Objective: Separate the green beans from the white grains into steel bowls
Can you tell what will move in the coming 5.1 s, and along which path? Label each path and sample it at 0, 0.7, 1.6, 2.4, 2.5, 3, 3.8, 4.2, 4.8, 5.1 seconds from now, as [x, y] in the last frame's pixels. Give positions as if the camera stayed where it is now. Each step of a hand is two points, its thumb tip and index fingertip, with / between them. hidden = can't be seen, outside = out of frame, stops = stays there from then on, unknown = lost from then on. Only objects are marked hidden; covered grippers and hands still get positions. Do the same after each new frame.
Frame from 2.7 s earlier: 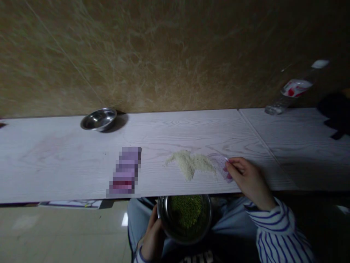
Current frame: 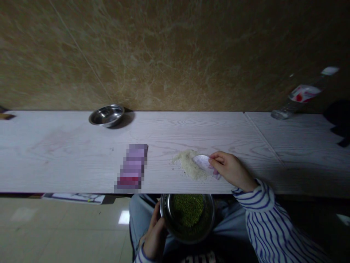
clear plastic protractor: [205, 164] [203, 175] [199, 178] [192, 181] [190, 183] [195, 180] [181, 181] [194, 179] [187, 179] [187, 180]
right hand: [209, 160]/[208, 162] [205, 171]/[204, 173] [207, 177]/[205, 177] [200, 180]/[198, 180] [198, 183]/[196, 181] [203, 178]/[201, 178] [190, 180]/[188, 180] [200, 179]/[199, 179] [195, 178]/[193, 177] [195, 180]/[193, 179]

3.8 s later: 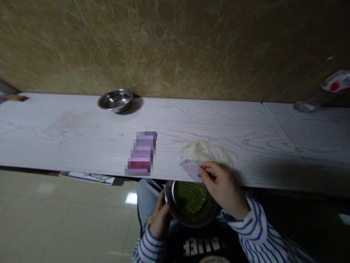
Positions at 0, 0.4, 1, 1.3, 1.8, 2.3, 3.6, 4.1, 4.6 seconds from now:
clear plastic protractor: [192, 169] [205, 169] [198, 168] [198, 169] [194, 168] [200, 167] [196, 166] [193, 166] [193, 163]
right hand: [202, 170]/[199, 169] [212, 169]/[210, 169] [207, 168]/[204, 167] [207, 170]/[205, 168] [204, 169]/[202, 168] [207, 167]/[206, 166] [205, 166]/[203, 166] [202, 165]/[200, 165] [200, 161]/[198, 160]

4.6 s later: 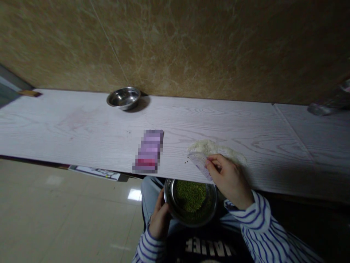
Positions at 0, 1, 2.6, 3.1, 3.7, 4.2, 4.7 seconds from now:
steel bowl of green beans: [190, 201] [181, 202] hidden [199, 202] [198, 200] [196, 199] [195, 199]
clear plastic protractor: [201, 163] [187, 178] [254, 171] [236, 157] [231, 159] [220, 153] [207, 155]
right hand: [208, 162]/[206, 161] [196, 172]/[191, 174] [264, 172]/[257, 166] [249, 159]/[239, 153] [241, 161]/[234, 157] [231, 155]/[225, 151] [215, 157]/[210, 154]

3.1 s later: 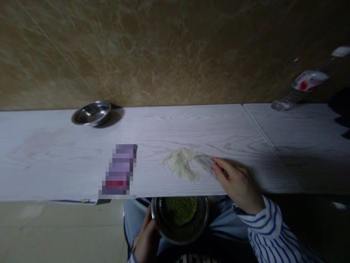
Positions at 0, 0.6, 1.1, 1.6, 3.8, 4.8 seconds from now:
steel bowl of green beans: [180, 216] [180, 213] [178, 213] [176, 213] [174, 211] [172, 212]
clear plastic protractor: [206, 164] [200, 168] [189, 163] [176, 167] [170, 173] [169, 177]
left hand: [159, 216]/[157, 200] [158, 212]/[156, 199] [156, 212]/[153, 200] [154, 213]/[152, 200] [151, 214]/[151, 199] [152, 217]/[150, 199]
right hand: [217, 165]/[209, 160] [209, 169]/[203, 165] [198, 164]/[194, 160] [183, 168]/[179, 165] [180, 174]/[175, 170] [177, 177]/[174, 174]

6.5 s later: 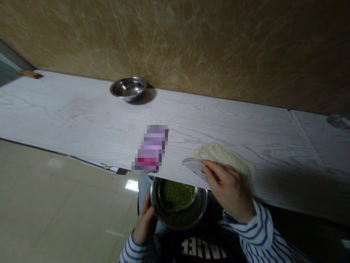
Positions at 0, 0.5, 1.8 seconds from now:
steel bowl of green beans: [179, 200] [175, 203] [190, 203]
clear plastic protractor: [194, 167] [184, 177] [223, 155]
pile of white rice grains: [223, 157] [223, 157] [211, 158]
left hand: [157, 202]/[155, 185] [151, 213]/[152, 190] [171, 199]/[169, 185]
right hand: [207, 167]/[200, 164] [196, 174]/[188, 170] [231, 154]/[224, 148]

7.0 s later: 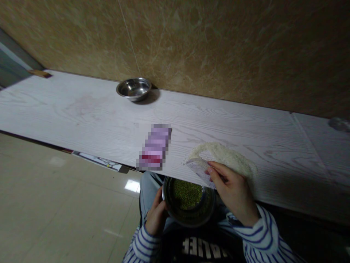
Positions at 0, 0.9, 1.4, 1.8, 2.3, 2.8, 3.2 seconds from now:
steel bowl of green beans: [189, 199] [187, 199] [185, 198] [182, 199] [190, 204] [193, 202] [193, 203]
clear plastic protractor: [199, 169] [197, 169] [195, 169] [193, 178] [242, 147] [238, 146] [226, 152]
right hand: [211, 169]/[205, 163] [208, 168]/[203, 162] [206, 168]/[199, 163] [203, 176]/[196, 172] [255, 148]/[249, 143] [250, 145]/[243, 140] [236, 149]/[229, 145]

